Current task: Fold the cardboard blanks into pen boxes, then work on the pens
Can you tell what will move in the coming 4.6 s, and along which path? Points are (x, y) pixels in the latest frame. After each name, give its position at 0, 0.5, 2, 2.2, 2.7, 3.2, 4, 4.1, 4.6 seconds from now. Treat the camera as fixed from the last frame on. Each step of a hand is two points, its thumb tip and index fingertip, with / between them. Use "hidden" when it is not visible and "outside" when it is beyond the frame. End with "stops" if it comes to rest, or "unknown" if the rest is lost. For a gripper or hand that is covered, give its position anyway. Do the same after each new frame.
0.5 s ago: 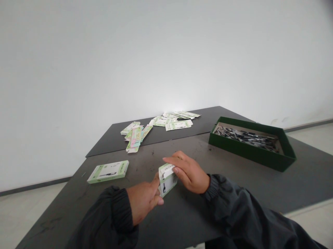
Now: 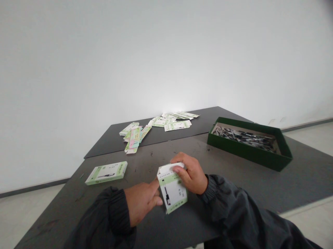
green and white pen box: (172, 187) (165, 192) (164, 196) (164, 195) (166, 196) stops
left hand: (160, 201)/(168, 183) (155, 199)/(157, 165) (162, 203)/(165, 181) (162, 201)/(166, 179) (163, 202)/(165, 184) (162, 202)/(170, 175) (161, 202)/(167, 170) (160, 202)/(167, 169) (161, 202)/(170, 180)
right hand: (175, 169)/(171, 165) (173, 179)/(168, 176) (162, 188)/(163, 180) (163, 187)/(163, 180) (166, 189)/(165, 188) (177, 183)/(165, 184) (176, 187)/(170, 177) (177, 188)/(172, 180) (177, 180)/(166, 182)

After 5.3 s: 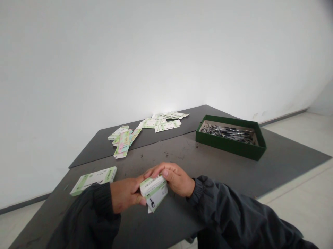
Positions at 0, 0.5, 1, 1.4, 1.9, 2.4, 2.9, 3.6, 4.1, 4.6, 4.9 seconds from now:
green and white pen box: (155, 193) (154, 193) (153, 193) (155, 191) (150, 195) (147, 197) (146, 192) (145, 189) (147, 154) (158, 156) (157, 159)
left hand: (150, 203)/(161, 178) (148, 202)/(159, 177) (149, 202)/(160, 175) (151, 205)/(161, 185) (143, 214)/(155, 206) (141, 213)/(155, 193) (144, 202)/(155, 181) (142, 194)/(152, 175) unknown
right hand: (165, 172)/(154, 177) (162, 175)/(153, 178) (156, 176)/(152, 178) (158, 192)/(153, 176) (152, 199)/(147, 185) (154, 203)/(146, 189) (153, 201)/(146, 181) (149, 187)/(144, 172) (151, 154)/(149, 142) (160, 146)/(162, 138) (161, 149)/(156, 147)

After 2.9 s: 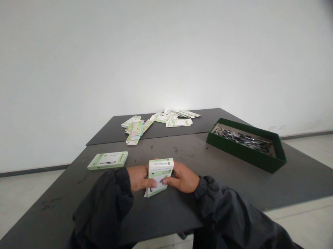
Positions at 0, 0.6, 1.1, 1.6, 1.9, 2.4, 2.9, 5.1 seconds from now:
green and white pen box: (159, 177) (158, 175) (163, 144) (170, 149) (169, 151) (164, 146) (155, 150) (175, 139)
left hand: (157, 186)/(166, 170) (156, 178)/(163, 164) unknown
right hand: (165, 186)/(160, 167) (163, 174)/(159, 159) (167, 144)/(166, 133) (174, 140)/(175, 132) (174, 142)/(169, 139) (171, 147)/(170, 142) (160, 157)/(158, 148) (183, 133)/(180, 137)

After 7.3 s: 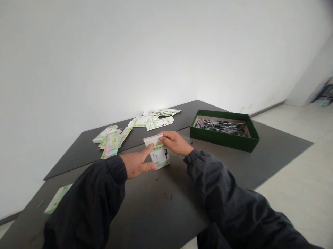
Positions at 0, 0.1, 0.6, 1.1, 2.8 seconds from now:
left hand: (156, 164)/(151, 143) (154, 162)/(148, 142) (156, 165)/(150, 141) (153, 169)/(150, 144) (152, 162)/(151, 152)
right hand: (162, 138)/(159, 143) (163, 138)/(160, 142) (163, 138)/(160, 143) (161, 142)/(152, 142) (158, 142)/(155, 146)

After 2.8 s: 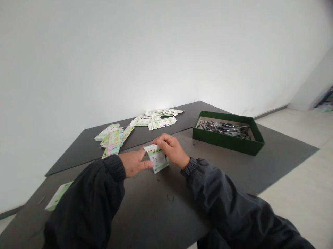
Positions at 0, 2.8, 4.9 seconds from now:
green and white pen box: (158, 158) (158, 163) (120, 167)
left hand: (153, 163)/(152, 151) (153, 164)/(155, 153) (150, 209)/(154, 180)
right hand: (160, 142)/(157, 146) (163, 143)/(162, 141) unknown

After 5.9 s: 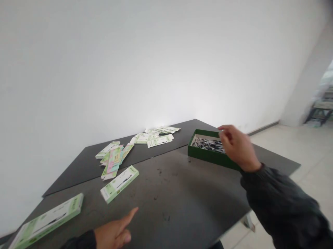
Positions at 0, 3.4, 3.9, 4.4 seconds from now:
right hand: (219, 138)/(218, 133) (213, 145)/(214, 143) unknown

